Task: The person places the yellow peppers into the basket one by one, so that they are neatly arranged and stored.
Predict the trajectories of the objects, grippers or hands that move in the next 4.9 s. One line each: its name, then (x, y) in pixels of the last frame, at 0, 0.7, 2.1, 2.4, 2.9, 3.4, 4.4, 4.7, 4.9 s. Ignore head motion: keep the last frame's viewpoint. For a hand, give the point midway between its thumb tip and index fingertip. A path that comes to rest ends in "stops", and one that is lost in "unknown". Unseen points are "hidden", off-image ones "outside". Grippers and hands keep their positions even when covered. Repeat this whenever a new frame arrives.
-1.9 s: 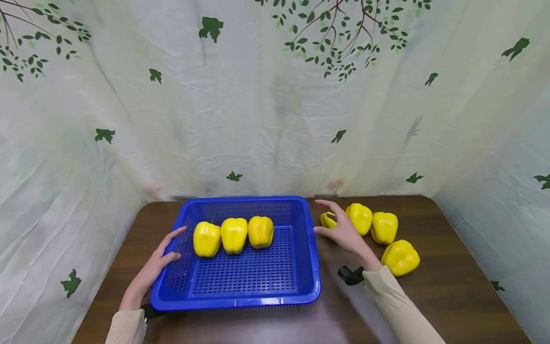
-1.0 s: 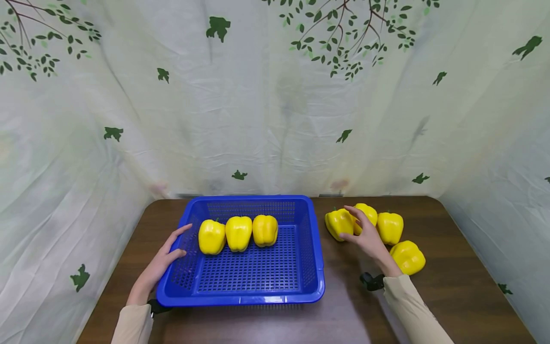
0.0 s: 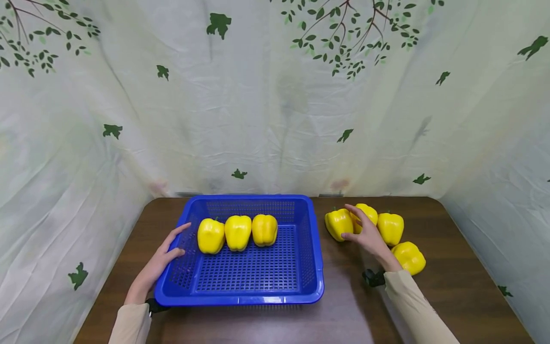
yellow bell pepper: (339, 225) (336, 231) (336, 223) (334, 219) (316, 225) (288, 236) (239, 259) (227, 262) (219, 267)
right hand: (335, 219) (332, 230) (332, 223) (332, 219) (314, 224) (285, 235) (233, 257) (221, 261) (213, 265)

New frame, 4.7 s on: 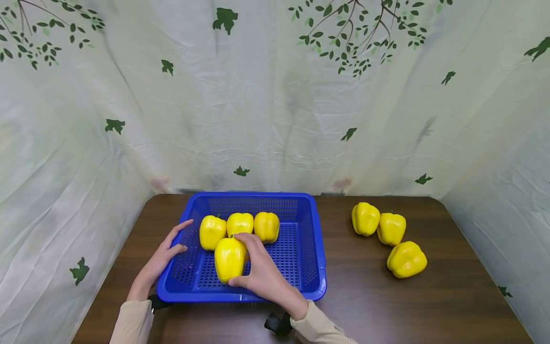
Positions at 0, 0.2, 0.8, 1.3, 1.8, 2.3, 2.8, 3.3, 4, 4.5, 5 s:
yellow bell pepper: (230, 260) (222, 264) (208, 264) (202, 267) (202, 270) stops
right hand: (224, 258) (215, 262) (201, 262) (195, 265) (196, 267) (200, 265) (208, 257) (230, 252) (275, 238) (304, 229) (334, 222)

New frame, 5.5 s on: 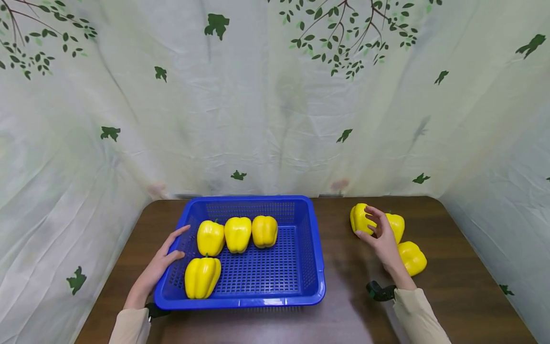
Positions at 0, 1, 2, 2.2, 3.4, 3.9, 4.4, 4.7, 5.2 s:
yellow bell pepper: (363, 219) (359, 220) (355, 221) (354, 223) (343, 221) (328, 224) (305, 238) (291, 246) (271, 257)
right hand: (354, 217) (356, 216) (348, 220) (346, 220) (335, 218) (320, 223) (297, 236) (282, 245) (261, 255)

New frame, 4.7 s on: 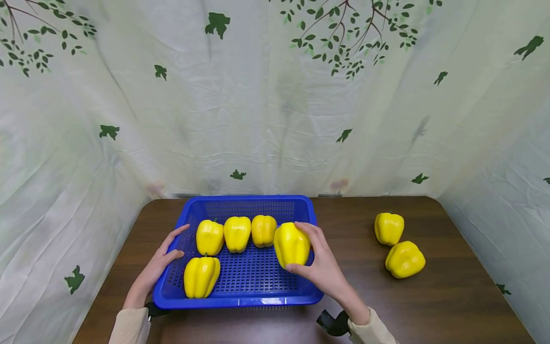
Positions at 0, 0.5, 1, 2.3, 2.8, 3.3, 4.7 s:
yellow bell pepper: (291, 246) (272, 256) (247, 266) (230, 270) (233, 274) (237, 275) (239, 276)
right hand: (282, 245) (261, 255) (237, 265) (219, 269) (222, 268) (226, 265) (285, 243)

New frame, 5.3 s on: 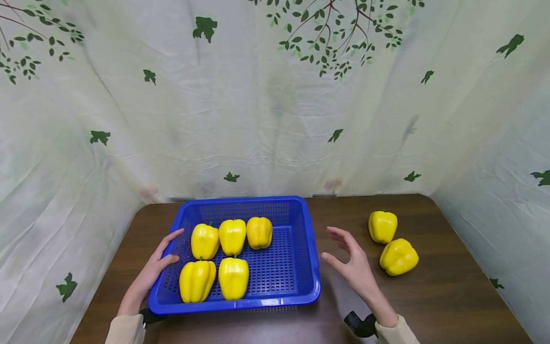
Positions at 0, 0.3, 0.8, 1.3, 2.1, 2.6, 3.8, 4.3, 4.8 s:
yellow bell pepper: (399, 257) (399, 257) (399, 257) (399, 257) (397, 256) (391, 258) (378, 252) (355, 242) (332, 240)
right hand: (317, 240) (339, 236) (360, 238) (378, 240) (384, 250) (378, 253) (367, 249) (347, 242) (326, 240)

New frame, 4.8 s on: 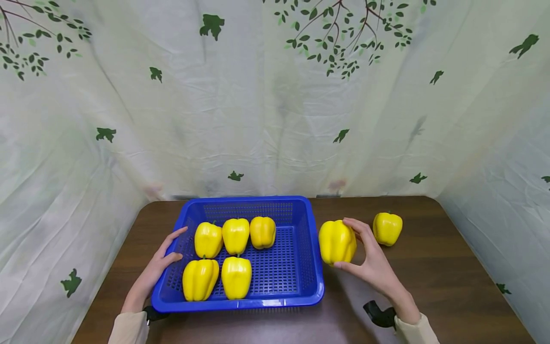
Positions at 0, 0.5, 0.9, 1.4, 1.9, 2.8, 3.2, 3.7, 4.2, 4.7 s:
yellow bell pepper: (337, 242) (313, 247) (295, 252) (273, 259) (265, 264) (263, 275) stops
right hand: (331, 241) (308, 245) (289, 251) (266, 258) (256, 263) (255, 273) (256, 273) (258, 270) (258, 270) (261, 263)

